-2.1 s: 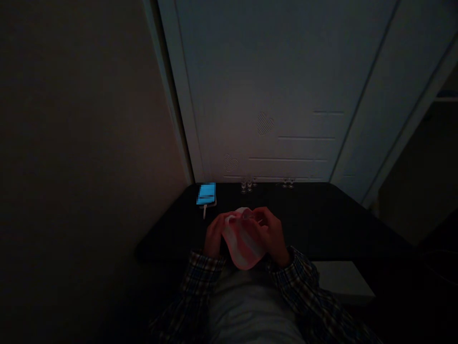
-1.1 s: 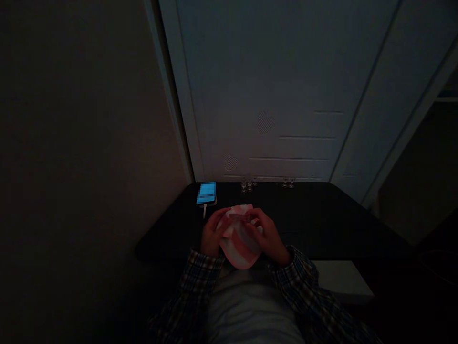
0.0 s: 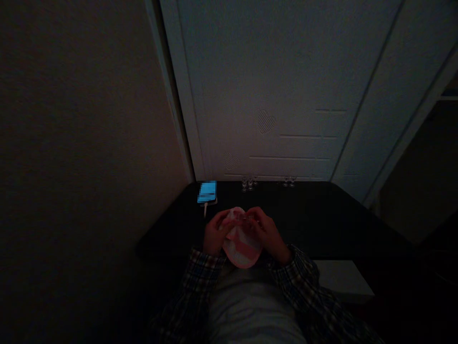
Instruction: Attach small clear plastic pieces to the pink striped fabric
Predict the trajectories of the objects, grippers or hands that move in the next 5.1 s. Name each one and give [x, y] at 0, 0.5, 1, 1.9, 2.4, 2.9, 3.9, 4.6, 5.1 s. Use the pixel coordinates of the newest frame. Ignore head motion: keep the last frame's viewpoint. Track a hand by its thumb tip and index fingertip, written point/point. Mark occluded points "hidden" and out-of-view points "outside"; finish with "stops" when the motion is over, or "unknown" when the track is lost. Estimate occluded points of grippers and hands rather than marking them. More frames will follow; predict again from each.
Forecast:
small clear stemmed glass: [243, 220] [243, 218] [244, 218] [242, 217] [242, 219] [242, 222] [298, 200] [301, 179] [301, 181]
left hand: [236, 221]/[232, 212] [234, 220]/[234, 216] [239, 222]/[240, 218] [229, 217]/[231, 212] [233, 220]/[236, 221] [237, 222]/[235, 222] [233, 216]/[230, 219] stops
right hand: [250, 219]/[246, 216] [245, 225]/[243, 226] [245, 223]/[246, 229] [243, 226]/[245, 231] [242, 226]/[247, 232] [243, 227]/[249, 234] [297, 205]/[297, 206] [300, 188]/[301, 186] [293, 189]/[288, 188]

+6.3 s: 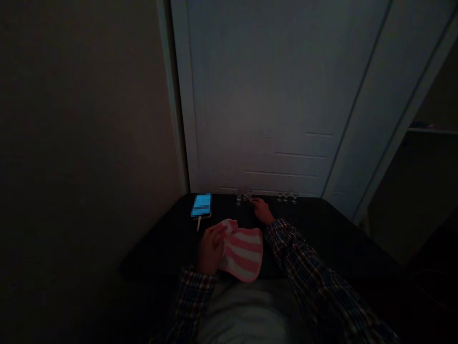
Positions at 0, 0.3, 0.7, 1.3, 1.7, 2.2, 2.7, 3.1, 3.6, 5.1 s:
pink and white striped cloth: [240, 250] [239, 248] [248, 226] [246, 232] [247, 229] [247, 228] [246, 229] [246, 230] [246, 229] [243, 231]
small clear stemmed glass: [249, 198] [255, 200] [258, 206] [252, 209] [253, 209] hidden hidden hidden [249, 212] [250, 212]
left hand: [221, 238]/[227, 228] [227, 223]/[233, 215] [240, 210]/[248, 201] [243, 210]/[245, 209] [241, 207]/[242, 200] [245, 210]/[244, 203] [248, 214]/[248, 206] stops
right hand: [256, 208]/[248, 203] [261, 206]/[258, 204] [260, 206]/[259, 207] [255, 209]/[255, 209] [256, 208]/[257, 208] [255, 209]/[256, 208] [254, 209]/[256, 211] [253, 209]/[253, 206] stops

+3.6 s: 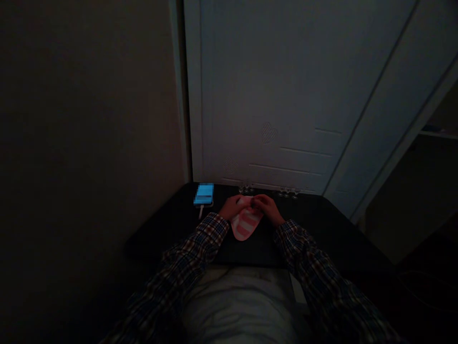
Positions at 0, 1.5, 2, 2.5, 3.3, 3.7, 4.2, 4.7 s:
left hand: [249, 205]/[248, 201] [250, 205]/[250, 200] [251, 206]/[249, 201] [247, 195]/[248, 200] [247, 198]/[249, 198] stops

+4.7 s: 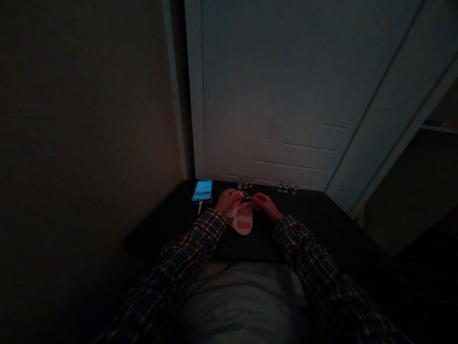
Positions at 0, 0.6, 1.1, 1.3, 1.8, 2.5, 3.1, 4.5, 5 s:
right hand: [253, 198]/[253, 201] [249, 203]/[250, 204] [251, 202]/[252, 200] [252, 201]/[252, 198] [258, 193]/[257, 193] [256, 195]/[256, 194] [253, 197]/[252, 201] [255, 197]/[255, 194] [256, 196]/[256, 193]

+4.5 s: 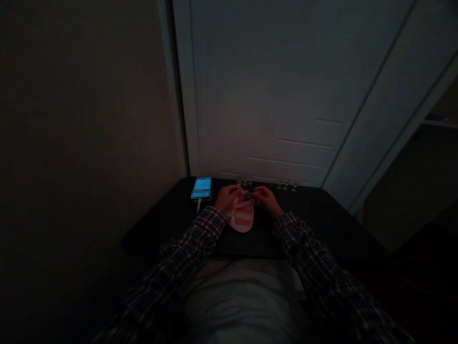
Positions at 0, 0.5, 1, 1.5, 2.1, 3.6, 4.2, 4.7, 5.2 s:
left hand: [244, 190]/[244, 192] [246, 194]/[247, 192] [246, 197]/[244, 190] [236, 195]/[239, 191] [235, 186]/[236, 182] [243, 192]/[241, 186] stops

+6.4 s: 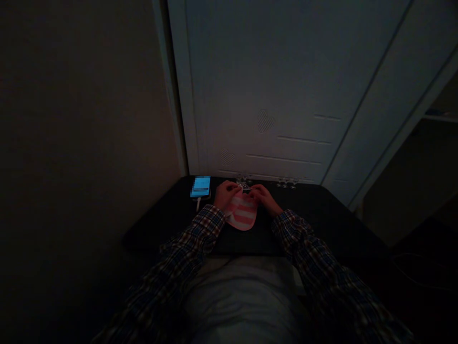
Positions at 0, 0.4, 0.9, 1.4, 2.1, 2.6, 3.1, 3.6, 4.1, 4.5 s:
right hand: [253, 191]/[251, 190] [253, 193]/[253, 191] [256, 187]/[254, 199] [252, 193]/[253, 190] [255, 189]/[254, 196] [257, 187]/[251, 193] [251, 195]/[253, 191] [254, 191]/[251, 197] [254, 190]/[250, 195] [252, 195]/[253, 192]

